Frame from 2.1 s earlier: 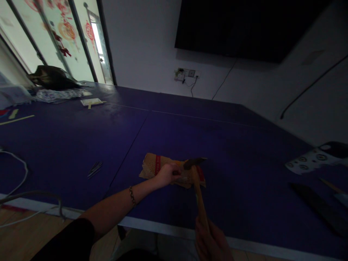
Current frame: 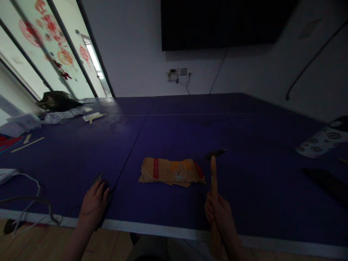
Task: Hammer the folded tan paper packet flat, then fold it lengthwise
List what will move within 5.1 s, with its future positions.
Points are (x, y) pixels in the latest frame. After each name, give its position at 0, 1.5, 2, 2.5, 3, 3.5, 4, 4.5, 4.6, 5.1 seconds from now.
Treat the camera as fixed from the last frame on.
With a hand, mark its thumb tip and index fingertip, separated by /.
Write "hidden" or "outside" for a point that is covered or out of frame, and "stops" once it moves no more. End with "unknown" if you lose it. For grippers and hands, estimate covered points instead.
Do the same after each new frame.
wooden-handled hammer: (215, 193) (214, 194) (214, 194) (214, 193) (215, 194) (215, 194) (207, 190) (187, 167) stops
small metal nail: hidden hidden (167, 168) (177, 173) stops
left hand: (107, 190)/(106, 185) (112, 186)/(115, 187) (169, 170)/(165, 170) (176, 175)/(176, 174) (176, 175)/(177, 174) (175, 175)/(174, 174) (175, 176)/(174, 177) stops
right hand: (206, 193)/(209, 201) (206, 191)/(210, 202) (206, 190)/(210, 200) (204, 191)/(209, 198) (205, 191)/(210, 199) (206, 191)/(209, 198) (195, 189)/(200, 193) (178, 174)/(182, 168) (178, 174)/(182, 170) (179, 176)/(183, 174)

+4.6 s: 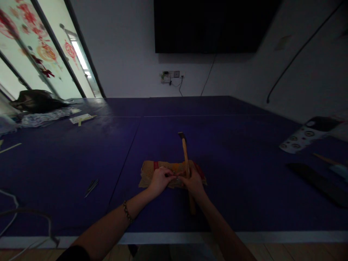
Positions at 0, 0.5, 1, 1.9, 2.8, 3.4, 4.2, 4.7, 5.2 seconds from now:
wooden-handled hammer: (187, 168) (187, 170) (187, 171) (186, 170) (187, 171) (193, 169) (190, 171) (192, 176) (191, 177)
right hand: (179, 176)/(182, 171) (179, 178)/(183, 176) (179, 178)/(183, 176) (179, 178)/(183, 176) (179, 178)/(183, 176) (186, 174)/(188, 172) (179, 176)/(184, 175) (181, 179)/(187, 180) (180, 179)/(186, 180)

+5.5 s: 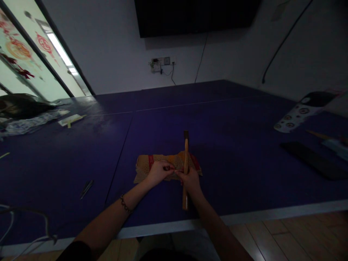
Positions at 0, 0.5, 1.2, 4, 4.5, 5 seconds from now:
wooden-handled hammer: (186, 167) (186, 168) (187, 167) (184, 198) (184, 198) (198, 191)
right hand: (175, 171)/(181, 170) (176, 171)/(182, 171) (176, 170)/(180, 171) (186, 216)/(185, 224) (187, 216)/(186, 225) (200, 215)/(195, 220)

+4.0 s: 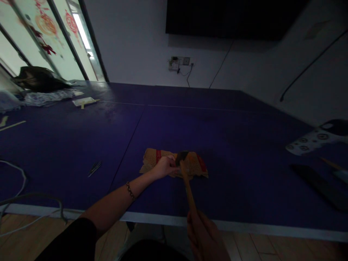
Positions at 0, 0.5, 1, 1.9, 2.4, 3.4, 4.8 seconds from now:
wooden-handled hammer: (190, 196) (190, 196) (206, 191) (203, 189) stops
left hand: (180, 170)/(176, 173) (180, 171)/(176, 173) (179, 170)/(182, 167) (179, 176)/(181, 166) (159, 170)/(162, 155) (151, 176)/(155, 165) (92, 176)/(91, 179)
right hand: (191, 212)/(187, 219) (192, 212)/(188, 221) (206, 214)/(198, 218) (200, 191)/(197, 198) (200, 193)/(197, 201) stops

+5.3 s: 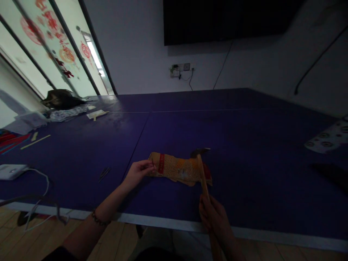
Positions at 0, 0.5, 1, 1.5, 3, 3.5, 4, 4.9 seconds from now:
small metal nail: (153, 162) (171, 167) (177, 171) (177, 170) stops
left hand: (156, 168)/(155, 165) (172, 169)/(171, 169) (177, 174)/(176, 174) (177, 173)/(177, 174) (175, 172)/(173, 175) (176, 174)/(174, 176) stops

